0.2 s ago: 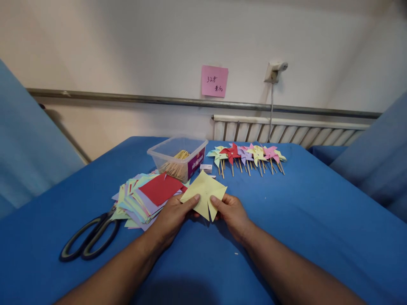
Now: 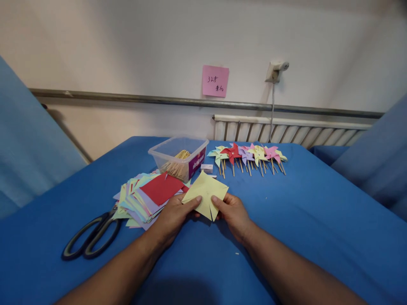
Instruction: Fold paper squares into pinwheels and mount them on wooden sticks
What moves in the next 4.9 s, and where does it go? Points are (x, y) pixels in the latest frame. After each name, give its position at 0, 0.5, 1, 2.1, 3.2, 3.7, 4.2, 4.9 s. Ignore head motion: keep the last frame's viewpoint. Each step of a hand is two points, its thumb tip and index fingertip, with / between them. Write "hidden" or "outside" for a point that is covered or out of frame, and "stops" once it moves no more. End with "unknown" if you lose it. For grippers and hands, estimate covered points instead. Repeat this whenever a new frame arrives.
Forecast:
yellow paper square: (205, 195) (206, 193) (204, 195) (200, 198) (202, 199) (201, 199) (201, 199) (204, 207)
left hand: (204, 197)/(206, 202) (206, 203)/(209, 198) (202, 196)/(206, 193) (203, 198)/(205, 195) (208, 207)/(212, 197) (208, 205)/(211, 199) (208, 206)/(211, 201) (206, 211)/(207, 212)
right hand: (211, 196)/(207, 200) (212, 195)/(208, 201) (207, 200)/(207, 213) (208, 206)/(209, 212) (208, 205)/(211, 213) (208, 205)/(210, 212) (208, 205)/(210, 213) (213, 198)/(217, 191)

